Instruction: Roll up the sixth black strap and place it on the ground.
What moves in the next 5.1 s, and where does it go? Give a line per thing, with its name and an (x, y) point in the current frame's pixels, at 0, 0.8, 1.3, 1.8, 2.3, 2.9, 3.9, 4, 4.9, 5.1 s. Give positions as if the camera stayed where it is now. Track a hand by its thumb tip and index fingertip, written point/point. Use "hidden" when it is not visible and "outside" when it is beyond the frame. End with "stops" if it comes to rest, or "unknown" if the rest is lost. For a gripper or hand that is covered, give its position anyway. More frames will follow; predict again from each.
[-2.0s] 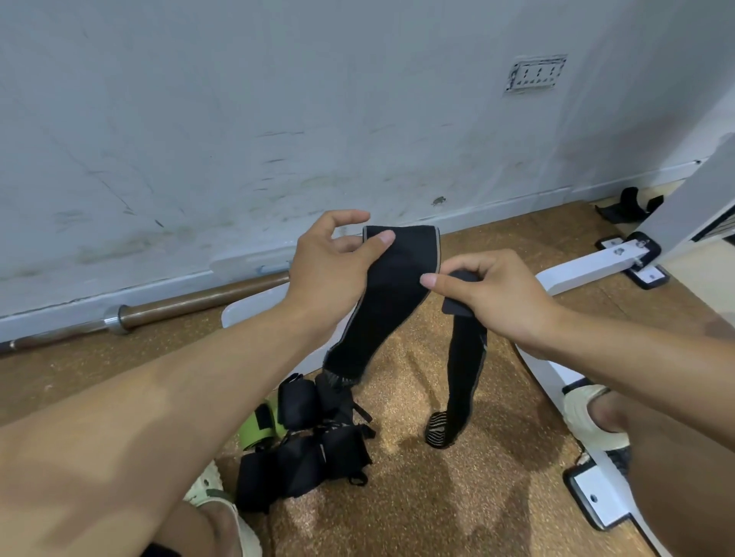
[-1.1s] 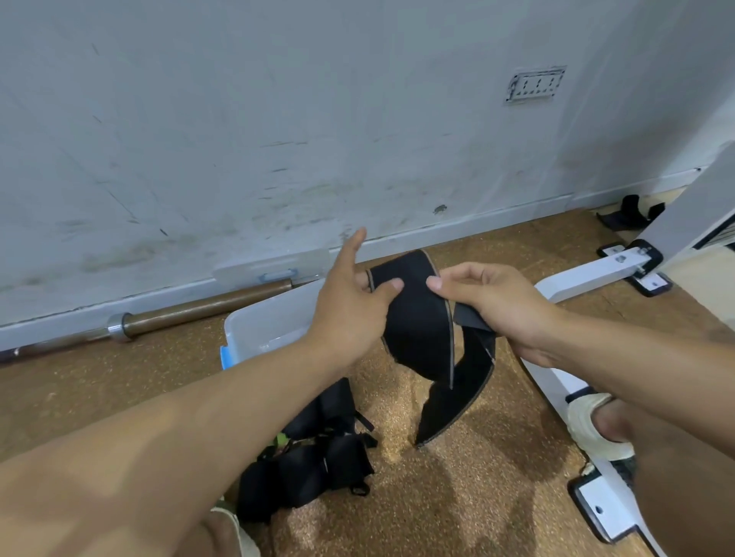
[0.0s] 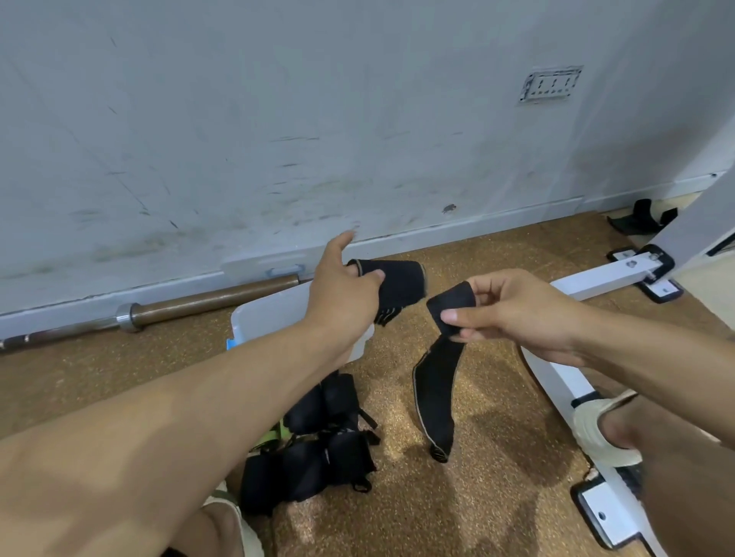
black strap with grey stripes and edging: (419, 312) (430, 330) (434, 333) (433, 340) (427, 349) (411, 354) (453, 362) (466, 376) (426, 319) (430, 311)
left hand: (379, 272)/(351, 228) (422, 282)/(396, 229) (421, 285)/(395, 238) (437, 292)/(388, 242) (429, 289)/(392, 259) (399, 275)/(383, 245) (406, 284)/(375, 238) (438, 311)/(413, 250) (440, 259)/(406, 214) (467, 300)/(445, 235)
right hand: (444, 320)/(442, 314) (439, 308)/(457, 285) (441, 301)/(465, 276) (434, 297)/(467, 269) (433, 305)/(457, 270) (427, 307)/(444, 276) (502, 367)/(498, 358) (496, 351)/(485, 338) (464, 276)/(472, 231) (460, 262)/(464, 218)

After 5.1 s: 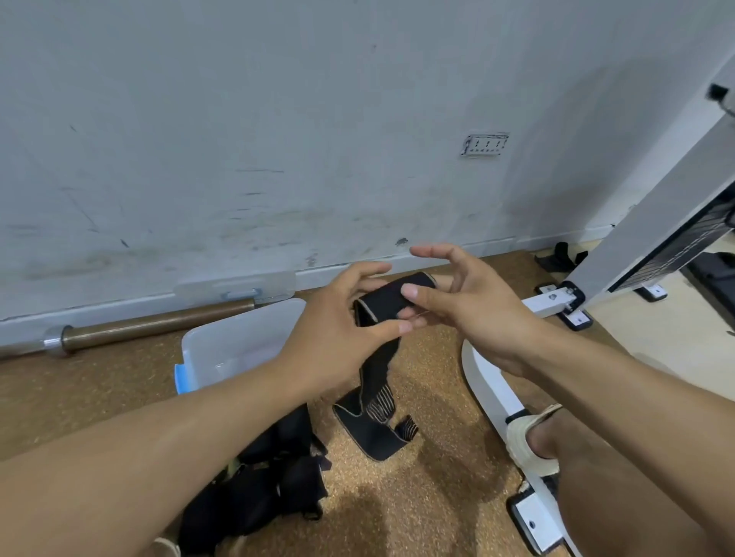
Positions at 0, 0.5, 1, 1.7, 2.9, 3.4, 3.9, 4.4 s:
black strap with grey stripes and edging: (381, 333) (387, 350) (392, 349) (389, 350) (389, 353) (382, 350) (385, 352) (379, 351)
left hand: (412, 324)/(395, 269) (403, 326)/(398, 300) (397, 310)/(395, 311) (387, 326)/(389, 305) (383, 308)/(390, 307) (384, 316)/(384, 296) (386, 301)/(395, 317) (386, 311)/(379, 296)
right hand: (407, 292)/(411, 255) (407, 321)/(407, 294) (408, 315)/(417, 303) (411, 324)/(409, 305) (404, 334)/(401, 310) (408, 325)/(401, 300) (404, 331)/(397, 309) (405, 341)/(398, 298)

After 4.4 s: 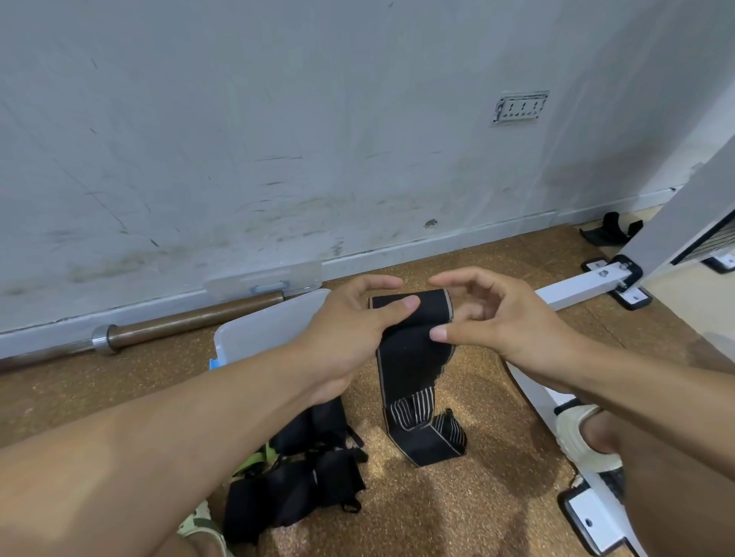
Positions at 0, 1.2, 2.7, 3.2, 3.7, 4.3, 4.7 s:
black strap with grey stripes and edging: (411, 345) (418, 341) (427, 340) (424, 334) (424, 333) (418, 335) (419, 342)
left hand: (417, 300)/(409, 283) (423, 319)/(418, 292) (429, 331)/(425, 303) (424, 321)/(419, 288) (426, 297)/(421, 290) (419, 325)/(413, 284) (413, 329)/(413, 265)
right hand: (440, 333)/(430, 285) (447, 314)/(436, 276) (439, 319)/(436, 294) (445, 318)/(435, 281) (442, 326)/(431, 294) (439, 329)/(430, 281) (418, 326)/(421, 280)

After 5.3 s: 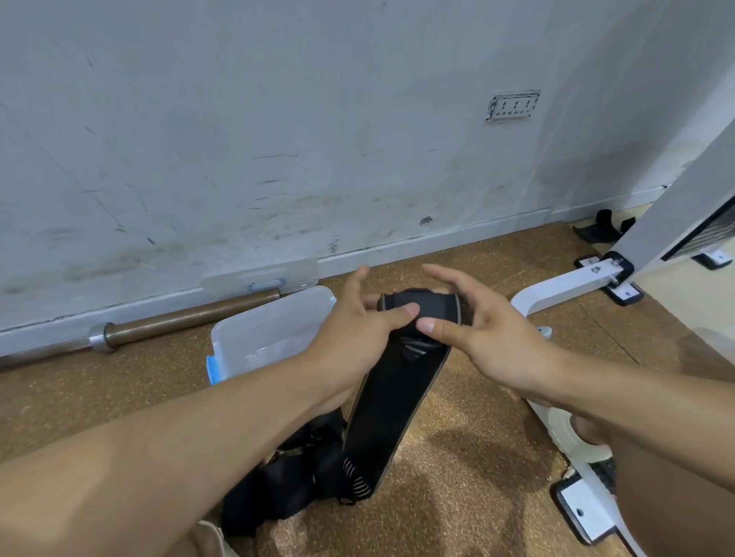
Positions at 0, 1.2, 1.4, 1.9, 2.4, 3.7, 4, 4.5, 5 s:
black strap with grey stripes and edging: (416, 333) (418, 322) (415, 321) (411, 322) (416, 319) (426, 322) (421, 322) (416, 331) (414, 322)
left hand: (413, 305)/(374, 261) (420, 306)/(409, 285) (419, 301)/(415, 290) (415, 329)/(400, 261) (430, 327)/(416, 302) (411, 303)/(421, 307) (409, 308)/(400, 280) (404, 302)/(383, 265) (400, 289)/(418, 296)
right hand: (419, 326)/(422, 265) (425, 339)/(427, 259) (426, 340)/(426, 258) (433, 292)/(413, 280) (435, 319)/(429, 263) (429, 325)/(427, 272) (425, 308)/(418, 280) (405, 339)/(413, 278) (412, 334)/(416, 266)

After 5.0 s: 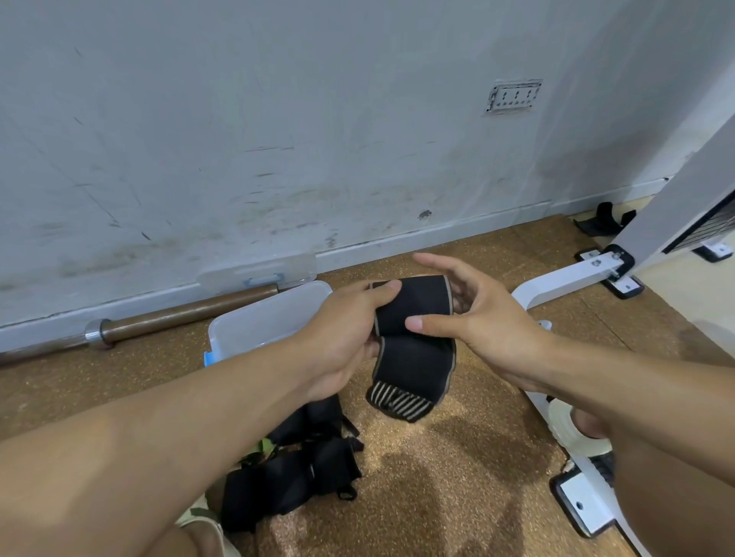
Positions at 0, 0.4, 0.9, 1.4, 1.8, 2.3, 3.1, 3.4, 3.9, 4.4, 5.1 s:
black strap with grey stripes and edging: (413, 318) (416, 313) (420, 310) (413, 300) (416, 299) (411, 319) (382, 318) (351, 318) (331, 405) (366, 446) (371, 449)
left hand: (399, 285)/(417, 291) (411, 311)/(415, 273) (425, 305)/(427, 296) (401, 333)/(409, 276) (394, 320)/(411, 294) (397, 307)/(381, 276) (382, 315)/(362, 264) (356, 315)/(337, 264) (289, 403)/(296, 346) (279, 413)/(290, 376) (278, 414)/(291, 381)
right hand: (412, 330)/(415, 260) (427, 285)/(408, 280) (431, 305)/(424, 255) (428, 285)/(408, 281) (433, 310)/(419, 267) (408, 299)/(412, 268) (390, 331)/(408, 251) (366, 321)/(396, 237) (339, 403)/(330, 371) (369, 443)/(358, 437) (368, 432)/(366, 423)

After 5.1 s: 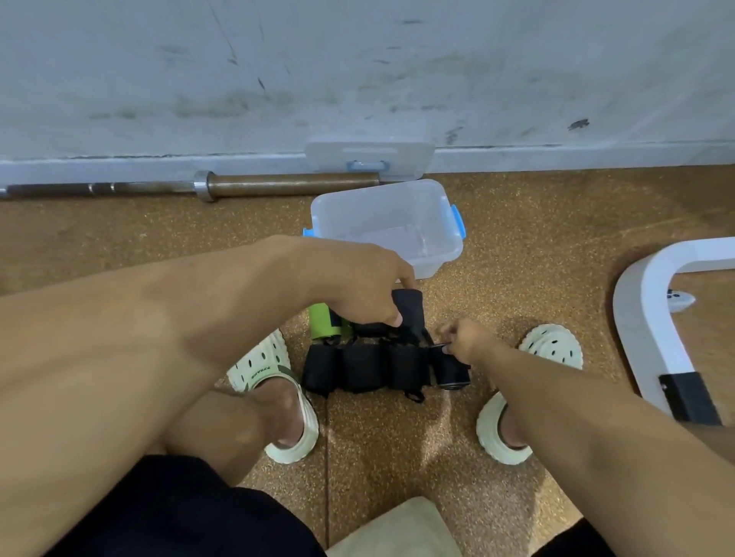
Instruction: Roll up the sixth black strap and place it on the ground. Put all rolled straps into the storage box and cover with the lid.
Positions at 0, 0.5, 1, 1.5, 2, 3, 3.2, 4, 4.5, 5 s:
rolled charcoal strap: (408, 314) (405, 311) (404, 311) (413, 303) (430, 281) (354, 240) (346, 244) stops
rolled black strap with loop: (370, 327) (370, 327) (370, 327) (370, 327) (370, 327) (370, 327) (370, 327) (369, 312) (369, 310) (402, 228)
left hand: (405, 314)/(415, 284) (375, 268)/(378, 231) (361, 257)/(366, 229) (365, 255)/(366, 216) (399, 240)/(396, 200) (307, 238)/(314, 221) (304, 236)/(311, 219) (321, 248)/(312, 238) (337, 258)/(320, 245) (327, 252)/(315, 244)
right hand: (447, 350)/(445, 341) (403, 311)/(420, 299) (393, 311)/(422, 307) (407, 306)/(433, 294) (428, 281)/(432, 273) (341, 245)/(353, 245) (338, 246)/(349, 246) (364, 308)/(386, 306) (359, 318)/(373, 302) (397, 241)/(397, 213)

